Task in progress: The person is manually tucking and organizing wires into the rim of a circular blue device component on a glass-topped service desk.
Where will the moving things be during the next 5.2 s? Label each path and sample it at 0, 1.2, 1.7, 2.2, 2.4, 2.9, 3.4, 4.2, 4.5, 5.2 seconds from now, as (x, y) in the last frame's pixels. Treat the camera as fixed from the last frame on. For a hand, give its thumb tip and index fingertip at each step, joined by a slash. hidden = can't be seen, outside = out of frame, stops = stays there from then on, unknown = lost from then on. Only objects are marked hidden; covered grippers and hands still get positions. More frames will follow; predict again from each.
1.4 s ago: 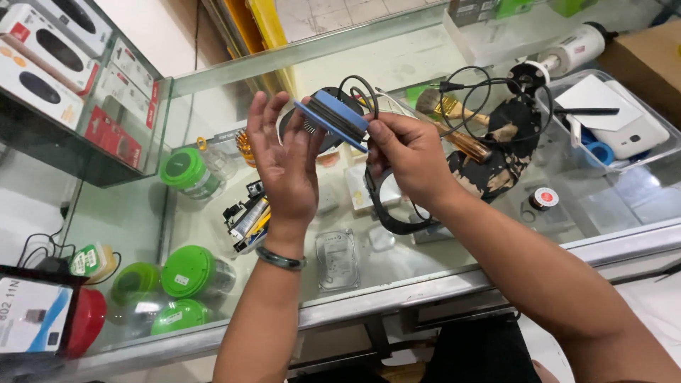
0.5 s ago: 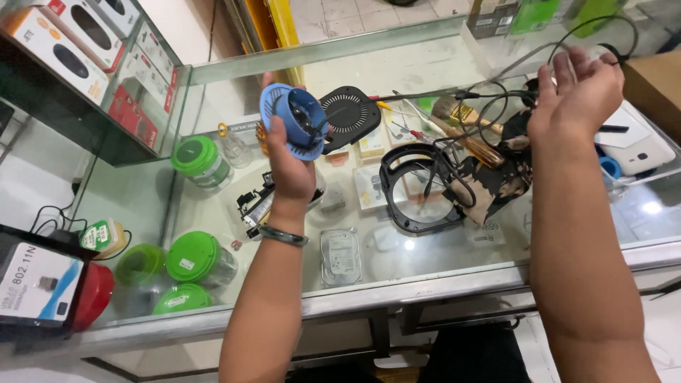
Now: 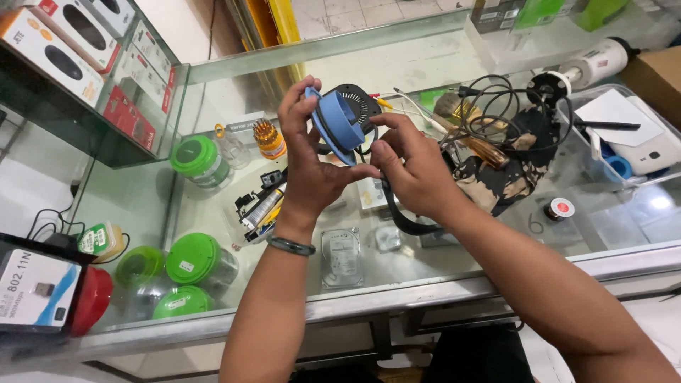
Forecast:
blue round vented plastic component: (335, 124) (372, 151) (376, 157) (364, 149) (355, 139) (351, 136) (361, 155) (360, 156) (360, 160) (355, 150)
black cable: (372, 138) (411, 89) (411, 102) (399, 103) (408, 100) (413, 104) (383, 152) (380, 146) (370, 148) (372, 144)
left hand: (374, 176)/(313, 99) (338, 154)/(341, 92) (335, 157)/(377, 107) (339, 144)/(367, 103) (332, 136)/(350, 96) (350, 142)/(344, 98) (356, 141)/(367, 111) (353, 141)/(366, 111) (354, 146)/(367, 117) (345, 130)/(354, 104)
right hand: (376, 144)/(371, 123) (413, 127)/(424, 105) (400, 129)/(393, 126) (401, 135)/(410, 122) (422, 114)/(430, 111) (434, 102)/(440, 85) (386, 142)/(380, 118) (395, 134)/(390, 137) (390, 144)/(383, 140) (386, 140)/(383, 138)

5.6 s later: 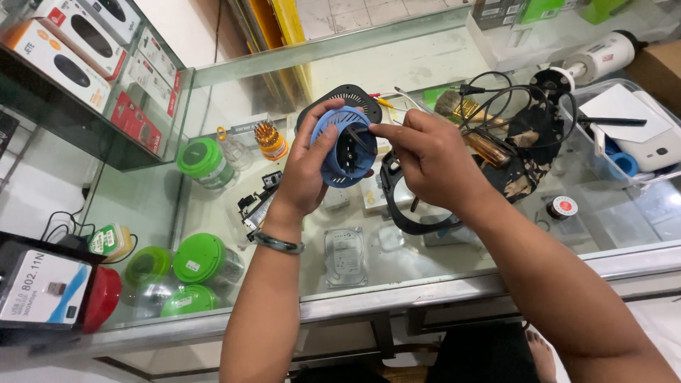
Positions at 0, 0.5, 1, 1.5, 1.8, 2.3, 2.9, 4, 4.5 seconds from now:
blue round vented plastic component: (346, 147) (354, 150) (360, 155) (354, 152) (355, 153) (357, 153) (362, 153) stops
black cable: (361, 136) (375, 141) (380, 139) (373, 137) (370, 137) (374, 142) (377, 140) (380, 133) (383, 132)
left hand: (330, 129)/(340, 101) (342, 132)/(346, 106) (349, 135)/(355, 109) (342, 130)/(352, 106) (342, 130)/(351, 105) (345, 130)/(356, 105) (357, 138)/(363, 103) (357, 140)/(370, 111) (363, 142)/(366, 106)
right hand: (396, 135)/(375, 133) (385, 157)/(382, 143) (394, 152)/(382, 136) (379, 153)/(374, 129) (376, 153)/(368, 123) (381, 146)/(380, 133) (387, 145)/(378, 128) (390, 141)/(377, 136) (394, 143)/(385, 137)

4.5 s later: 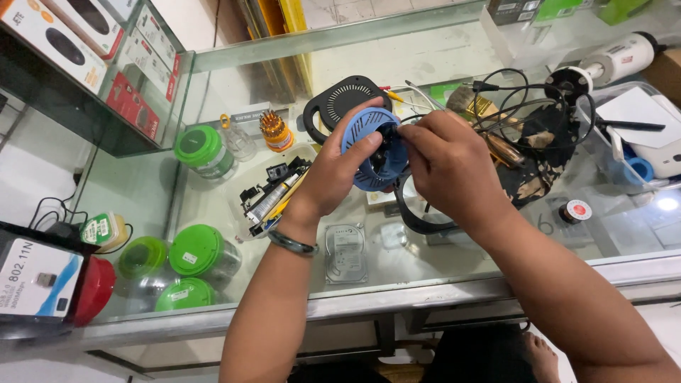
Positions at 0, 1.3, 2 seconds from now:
blue round vented plastic component: (376, 149) (374, 151) (379, 166)
black cable: (398, 127) (401, 129) (410, 137)
left hand: (378, 136)/(381, 98) (376, 137)/(389, 97) (383, 151)/(401, 122)
right hand: (409, 138)/(399, 132) (410, 143)/(400, 137) (408, 155)/(416, 155)

